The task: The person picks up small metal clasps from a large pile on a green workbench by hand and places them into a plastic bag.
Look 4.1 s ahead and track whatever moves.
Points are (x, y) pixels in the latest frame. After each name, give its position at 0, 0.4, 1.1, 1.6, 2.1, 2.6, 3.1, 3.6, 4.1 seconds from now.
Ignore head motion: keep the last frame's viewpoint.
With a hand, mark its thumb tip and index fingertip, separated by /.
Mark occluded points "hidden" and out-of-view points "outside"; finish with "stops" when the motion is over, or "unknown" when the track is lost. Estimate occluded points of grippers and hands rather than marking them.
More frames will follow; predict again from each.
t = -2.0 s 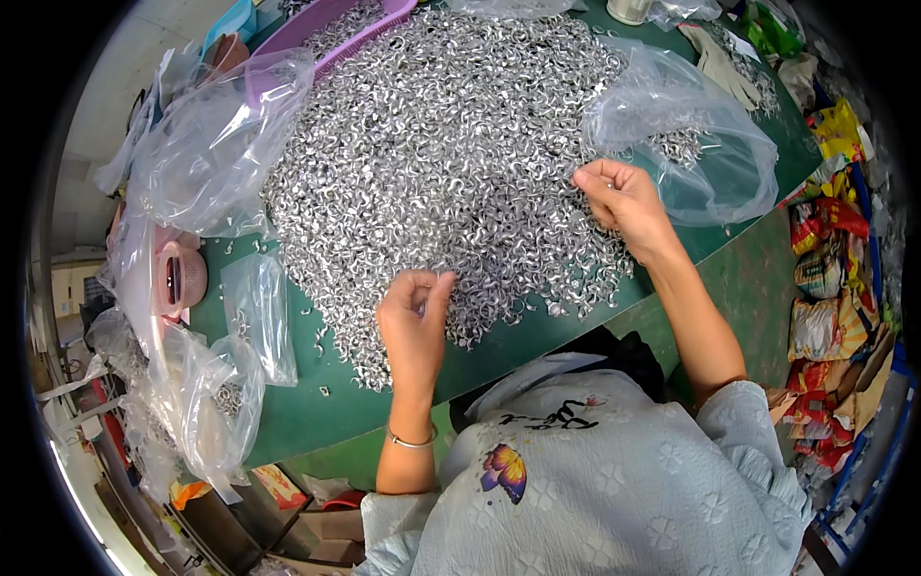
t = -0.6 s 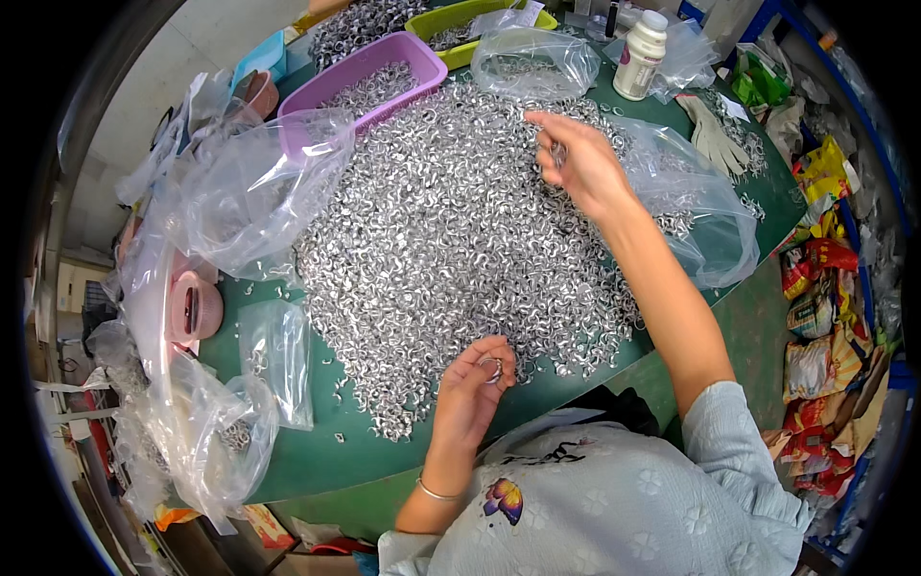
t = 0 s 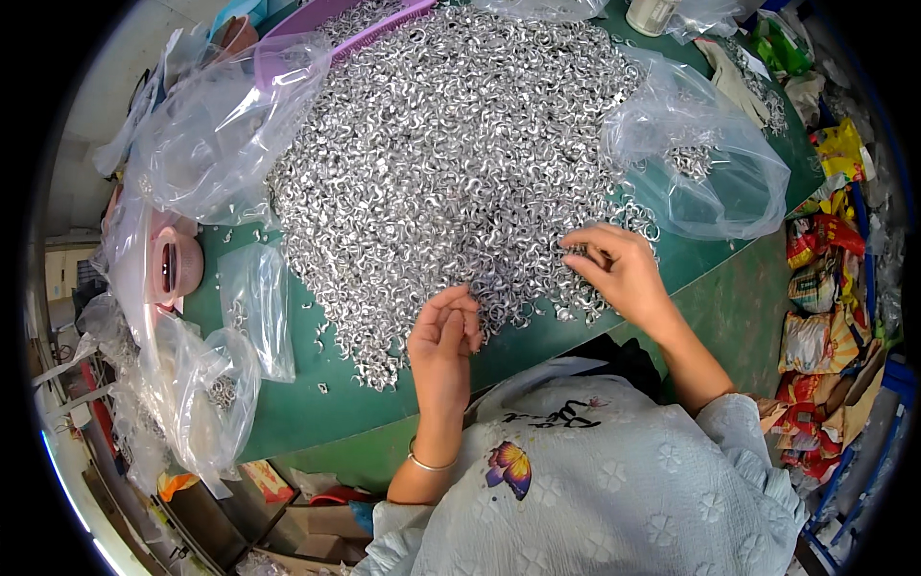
bunch of silver metal rings: hidden hidden hidden hidden (462, 299) (446, 306) (427, 303) (409, 300) (420, 312)
left hand: (459, 304)/(465, 286) (487, 306)/(478, 289) (480, 308)/(460, 280) (472, 296)/(461, 272) (471, 285)/(465, 275) (453, 290)/(448, 284) (460, 249)/(438, 232) (424, 284)/(411, 278) (443, 290)/(435, 284)
right hand: (567, 258)/(565, 248) (558, 263)/(562, 255) (557, 257)/(559, 249) (568, 245)/(576, 241) outside (525, 244)/(514, 231) (518, 304)/(509, 288) (479, 256)/(486, 249) (496, 250)/(498, 250)

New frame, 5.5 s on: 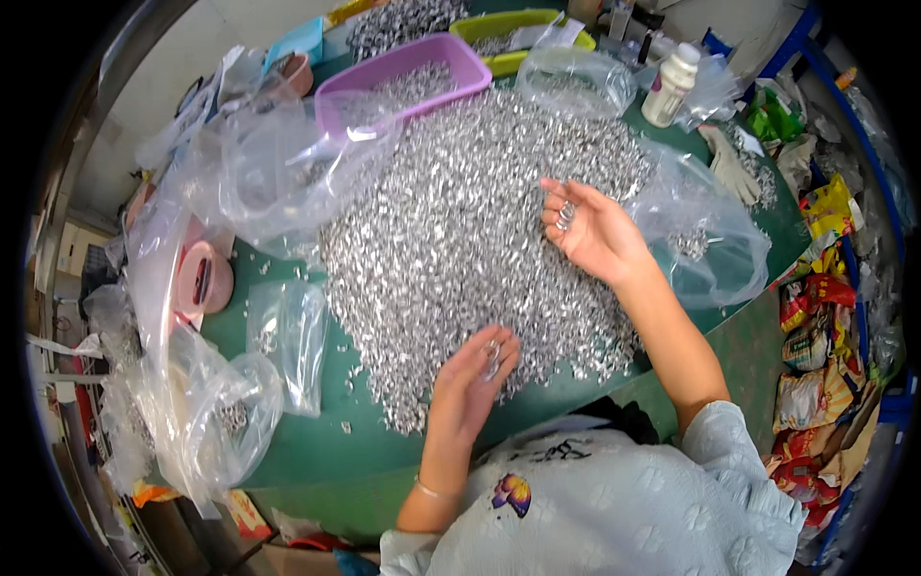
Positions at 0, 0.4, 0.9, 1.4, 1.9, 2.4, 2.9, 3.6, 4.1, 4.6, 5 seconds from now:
bunch of silver metal rings: (494, 357) (522, 370) (516, 430) hidden hidden hidden hidden hidden hidden (486, 378) (504, 360)
small cluster of metal clasps: (564, 216) (542, 344) hidden hidden hidden hidden hidden hidden hidden hidden hidden
left hand: (479, 356)/(492, 330) (485, 349)/(524, 333) (517, 391)/(534, 392) (524, 397)/(512, 368) (493, 384)/(479, 366) (506, 391)/(500, 379) (494, 390)/(487, 379) (487, 360)/(480, 350) (493, 352)/(484, 339) (513, 360)/(509, 346) (498, 252)/(505, 262)
right hand: (567, 184)/(539, 184) (544, 346)/(516, 333) (533, 378)/(515, 346) (558, 329)/(557, 317) (548, 375)/(554, 365) (571, 364)/(570, 360) (573, 370)/(566, 361) (585, 319)/(575, 315) (546, 299)/(542, 289) (557, 310)/(551, 309) (558, 314)/(545, 309)

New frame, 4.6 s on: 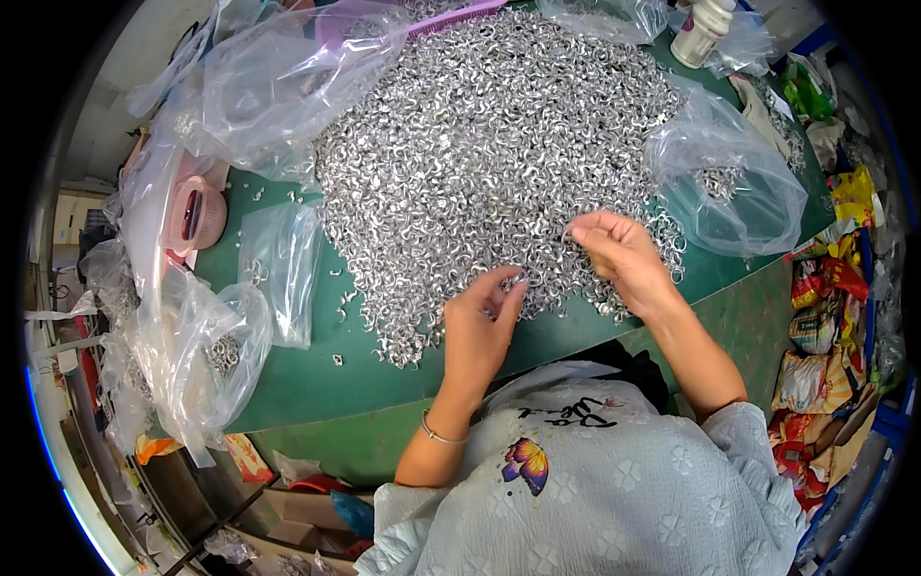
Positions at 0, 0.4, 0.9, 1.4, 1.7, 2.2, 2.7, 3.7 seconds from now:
bunch of silver metal rings: (491, 307) (512, 286) (542, 258) (546, 320) (532, 323) (513, 318) (512, 319) (485, 310)
thin metal ring: hidden hidden (616, 241) (572, 287) (580, 265) hidden hidden hidden
left hand: (522, 287)/(519, 272) (511, 163)/(519, 175) (546, 220)/(565, 214) (526, 280)/(550, 271) (523, 289)/(549, 277) (504, 288)/(529, 273) (503, 284)/(524, 270) (481, 289)/(493, 258)
right hand: (574, 235)/(567, 234) (575, 238)/(561, 233) (621, 234)/(597, 205) (580, 278)/(547, 254) (583, 250)/(558, 223) (576, 84)/(570, 61) (600, 88)/(596, 75) (550, 109)/(537, 95)

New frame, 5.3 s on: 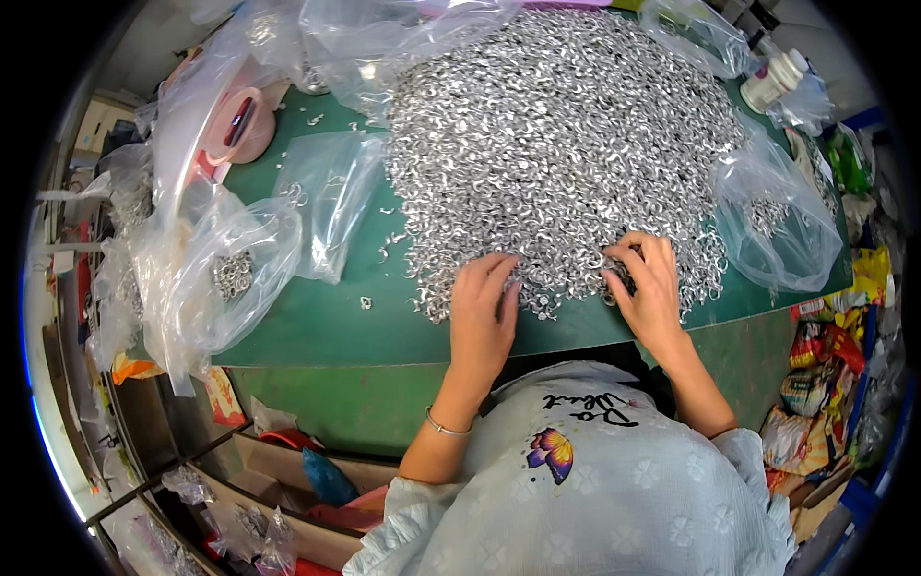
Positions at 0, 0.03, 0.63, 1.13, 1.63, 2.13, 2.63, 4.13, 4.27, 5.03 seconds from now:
small silver ring clasp: hidden hidden hidden hidden hidden hidden (694, 246) (595, 201) (581, 206) hidden
left hand: (520, 289)/(520, 263) (536, 290)/(537, 262) (527, 294)/(537, 271) (580, 236)/(589, 204) (589, 217)/(603, 181) (601, 270)/(617, 255) (601, 269)/(613, 260) (582, 203)/(586, 196) (567, 205)/(573, 205) (387, 244)/(359, 223)
right hand: (606, 276)/(610, 253) (608, 275)/(612, 253) (598, 268)/(608, 261) (662, 246)/(661, 239) (670, 246)/(670, 239) (679, 244)/(677, 241) (700, 251)/(691, 245) (601, 205)/(599, 204) (599, 214)/(595, 205) (654, 227)/(644, 216)

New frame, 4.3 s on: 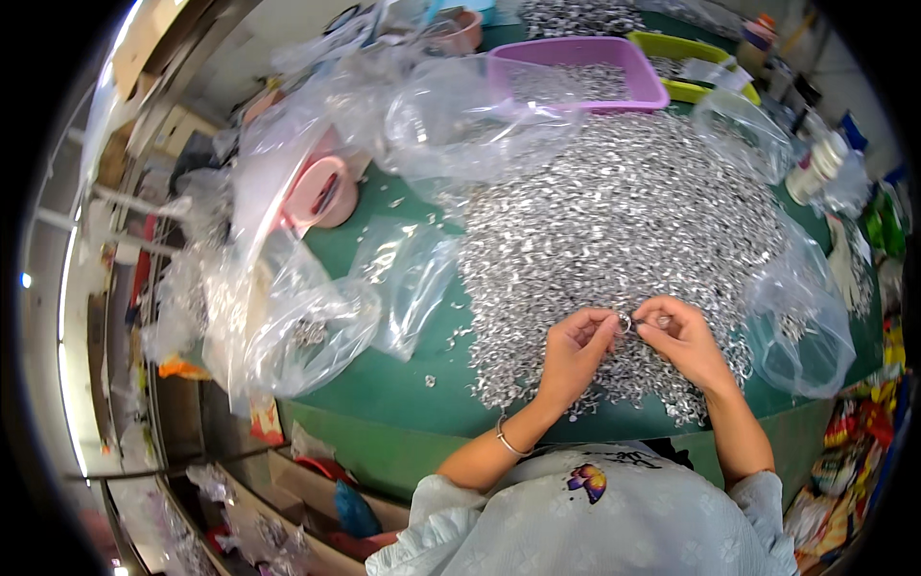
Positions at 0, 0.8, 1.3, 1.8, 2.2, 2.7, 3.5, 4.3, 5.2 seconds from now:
left hand: (612, 321)/(618, 320) (458, 340)/(436, 319) (665, 302)/(678, 274) (624, 334)/(645, 315) (596, 367)/(619, 354) (622, 341)/(645, 321) (576, 387)/(594, 369) (582, 378)/(586, 366) (611, 382)/(618, 367)
right hand: (639, 331)/(637, 322) (686, 342)/(679, 331) (705, 275)/(696, 257) (658, 332)/(651, 308) (643, 378)/(633, 357) (663, 381)/(656, 365) (657, 339)/(660, 328) (649, 361)/(651, 358) (646, 382)/(643, 377)

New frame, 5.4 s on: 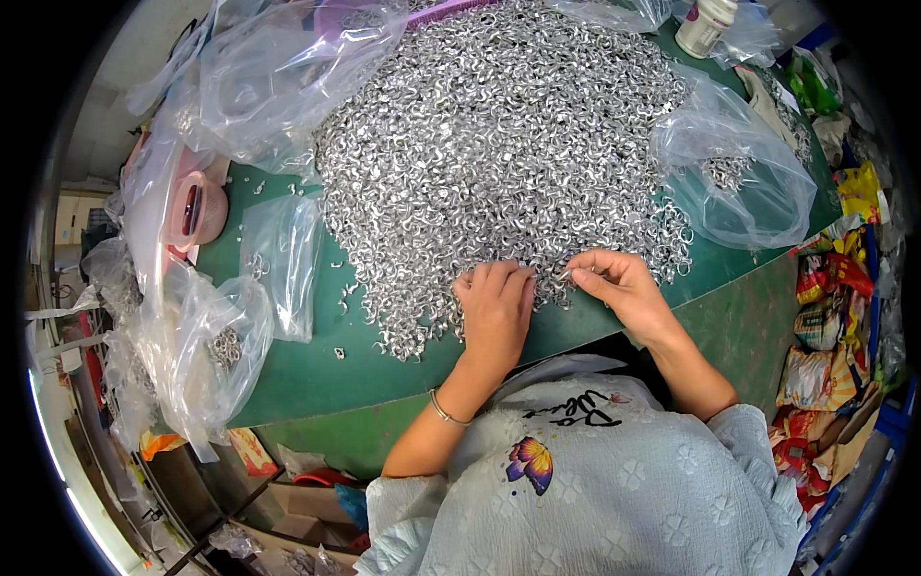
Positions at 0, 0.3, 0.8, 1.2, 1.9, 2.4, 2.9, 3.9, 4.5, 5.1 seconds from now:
thin metal ring: (567, 274) (565, 271) hidden hidden (613, 237) hidden hidden hidden hidden hidden
left hand: (530, 286)/(531, 270) (523, 280)/(519, 271) (496, 262)/(494, 257) (483, 254)/(481, 241) (513, 267)/(513, 252) (505, 282)/(502, 266) (494, 312)/(492, 291) (495, 339)/(482, 319) (494, 349)/(487, 340) (484, 357)/(477, 344)
right hand: (572, 274)/(562, 270) (575, 272)/(563, 270) (575, 245)/(579, 233) (588, 221)/(588, 200) (614, 229)/(582, 223) (605, 20)/(593, 16) (626, 232)/(624, 218) (574, 277)/(574, 263) (535, 328)/(532, 316) (537, 327)/(531, 314)

